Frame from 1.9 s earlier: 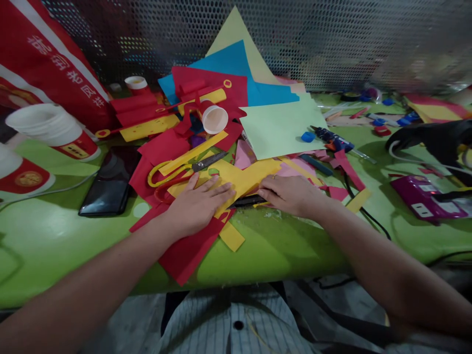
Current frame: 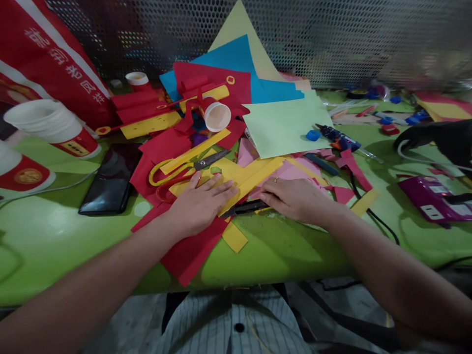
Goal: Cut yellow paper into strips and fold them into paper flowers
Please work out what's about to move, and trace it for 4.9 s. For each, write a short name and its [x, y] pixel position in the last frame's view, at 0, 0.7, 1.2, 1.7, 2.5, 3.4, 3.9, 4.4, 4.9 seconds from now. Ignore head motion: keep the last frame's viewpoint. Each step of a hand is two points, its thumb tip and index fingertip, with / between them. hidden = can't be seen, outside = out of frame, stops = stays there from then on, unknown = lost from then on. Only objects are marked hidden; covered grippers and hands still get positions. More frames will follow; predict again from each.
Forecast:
yellow paper strip: [196, 151] [196, 151] [196, 151] [196, 151] [208, 140] [211, 111] [241, 94] [243, 98] [209, 118]
yellow paper strip: [252, 183] [252, 183] [252, 183] [252, 183] [240, 177] [280, 129] [323, 86] [345, 88] [369, 106]
black and yellow utility knife: [252, 206] [252, 206] [269, 199] [289, 162] [348, 149] stops
left hand: [221, 201]/[237, 190] [222, 201]/[237, 191] [224, 200]/[234, 188] [224, 207]/[219, 203] [201, 142]/[196, 144] [237, 132]/[239, 140] [265, 135]/[256, 152] [272, 147]/[265, 151] [274, 151]/[271, 154]
right hand: [261, 196]/[263, 199] [260, 195]/[264, 200] [279, 187]/[279, 193] [299, 162]/[297, 160] [266, 177]/[265, 179] [281, 130]/[278, 141] [279, 135]/[286, 136] [286, 133]/[294, 140] [295, 123]/[293, 134]

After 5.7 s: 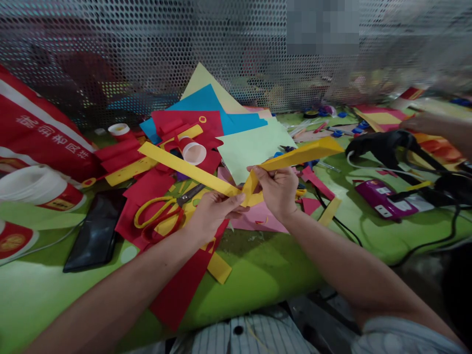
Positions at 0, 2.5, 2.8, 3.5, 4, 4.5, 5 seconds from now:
yellow paper strip: [189, 170] [164, 163] [164, 163] [169, 169] stops
yellow paper strip: [294, 157] [227, 144] [224, 146] [222, 138] [224, 142] [220, 149] [222, 148]
blue hot glue gun: hidden [312, 151] [328, 138] [250, 175] [248, 177] stops
left hand: [249, 198]/[246, 197] [215, 180]/[214, 179] [213, 179]/[214, 177] [208, 175]/[210, 179] [210, 178]/[214, 181] stops
right hand: [253, 166]/[255, 174] [302, 161]/[311, 159] [309, 145]/[317, 151] [252, 184]/[251, 175] stops

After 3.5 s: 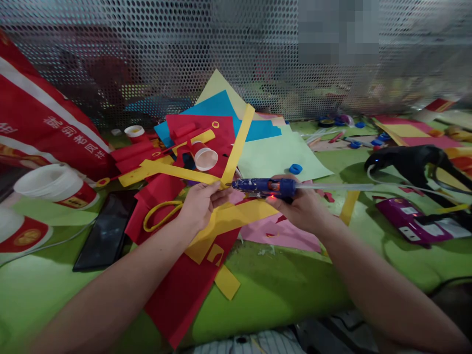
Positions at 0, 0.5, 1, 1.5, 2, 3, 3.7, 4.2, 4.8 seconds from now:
yellow paper strip: [182, 173] [182, 173] [182, 172] [181, 171] [181, 172] [180, 170] [187, 172] [190, 165] [201, 154]
yellow paper strip: [238, 146] [240, 149] [235, 156] [237, 156] [239, 151] [237, 165] [242, 167] [258, 169] [277, 162]
blue hot glue gun: [268, 187] [266, 188] [269, 188] [267, 191] [268, 188] [298, 164] [319, 168] stops
left hand: [221, 182]/[223, 186] [223, 184]/[227, 188] [223, 185]/[227, 190] [223, 186]/[227, 191] [223, 185]/[228, 190] [222, 184]/[225, 189] [224, 185]/[227, 190] [240, 192]/[240, 199] [240, 194]/[235, 197]
right hand: [267, 195]/[266, 185] [266, 199]/[263, 187] [268, 198]/[266, 187] [267, 198]/[266, 187] [269, 197]/[268, 186] [287, 176]/[292, 173] [324, 161]/[340, 171] [249, 188]/[253, 191] [255, 184]/[261, 188]

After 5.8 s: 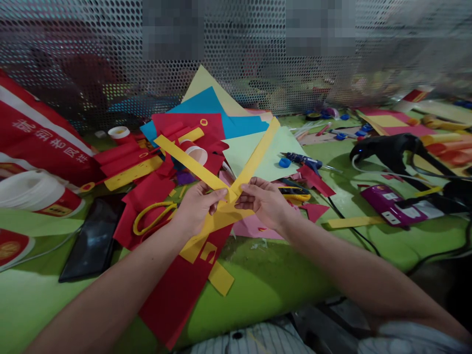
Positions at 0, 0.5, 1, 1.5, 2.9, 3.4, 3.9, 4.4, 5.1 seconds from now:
yellow paper strip: [192, 164] [196, 169] [190, 162] [190, 162] [191, 158] [196, 161] [196, 143] [199, 149] [191, 153]
yellow paper strip: [256, 157] [265, 159] [267, 155] [270, 154] [276, 142] [176, 228] [189, 252] [189, 243] [200, 236]
left hand: [230, 192]/[221, 194] [230, 192]/[222, 195] [232, 193]/[223, 194] [232, 193]/[224, 192] [230, 194]/[225, 188] [229, 194]/[226, 189] [238, 196]/[230, 190] [233, 191]/[233, 195] [233, 206]/[239, 204]
right hand: [240, 186]/[246, 188] [241, 184]/[249, 189] [239, 186]/[248, 190] [240, 186]/[247, 191] [236, 198]/[232, 200] [239, 203]/[223, 195] [228, 199]/[235, 198] [231, 197]/[236, 200] [234, 198]/[236, 202]

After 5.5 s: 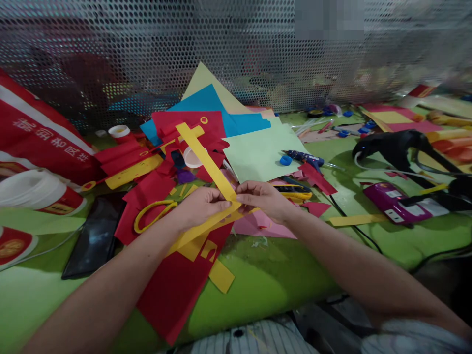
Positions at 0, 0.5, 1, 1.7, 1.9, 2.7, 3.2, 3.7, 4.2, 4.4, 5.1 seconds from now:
yellow paper strip: [207, 162] [292, 248] [260, 254] [264, 251] [267, 249] [239, 187] [248, 177] [262, 175] [265, 175] [258, 170] [271, 158]
yellow paper strip: [203, 228] [200, 230] [202, 229] [203, 230] [201, 232] [223, 241] [290, 184] [247, 149] [241, 149] [221, 143] [206, 143]
left hand: [233, 205]/[235, 208] [235, 211]/[236, 215] [233, 209]/[231, 215] [232, 207]/[225, 218] [233, 206]/[225, 217] [227, 190]/[226, 197] [233, 192]/[234, 199] [235, 201]/[240, 210] [241, 205]/[238, 208] [239, 195]/[239, 201] [239, 193]/[241, 199]
right hand: [232, 202]/[235, 199] [239, 206]/[239, 206] [233, 208]/[236, 200] [234, 203]/[237, 208] [235, 201]/[241, 210] [241, 197]/[233, 191] [238, 193]/[239, 196] [236, 194]/[244, 200] [237, 194]/[243, 200] [238, 188]/[249, 197] [236, 189]/[244, 193]

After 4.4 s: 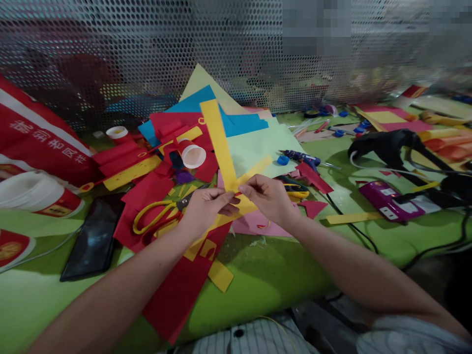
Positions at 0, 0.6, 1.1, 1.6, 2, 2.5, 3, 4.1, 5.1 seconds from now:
yellow paper strip: [255, 170] [268, 158] [263, 154] [252, 149] [251, 150] [276, 147] [234, 250] [215, 235] [205, 235]
yellow paper strip: [219, 144] [204, 143] [193, 165] [186, 173] [191, 176] [190, 174] [190, 173] [200, 175] [262, 261]
left hand: [237, 195]/[237, 200] [237, 193]/[239, 198] [236, 192]/[234, 197] [232, 190]/[231, 195] [234, 190]/[235, 198] [232, 188]/[232, 201] [234, 189]/[233, 195] [239, 200]/[241, 196] [242, 219]/[243, 222]
right hand: [236, 187]/[247, 197] [234, 188]/[242, 193] [232, 194]/[237, 196] [232, 194]/[237, 194] [236, 192]/[240, 192] [235, 191]/[239, 193] [243, 194]/[230, 196] [234, 195]/[237, 198] [250, 212]/[242, 214]

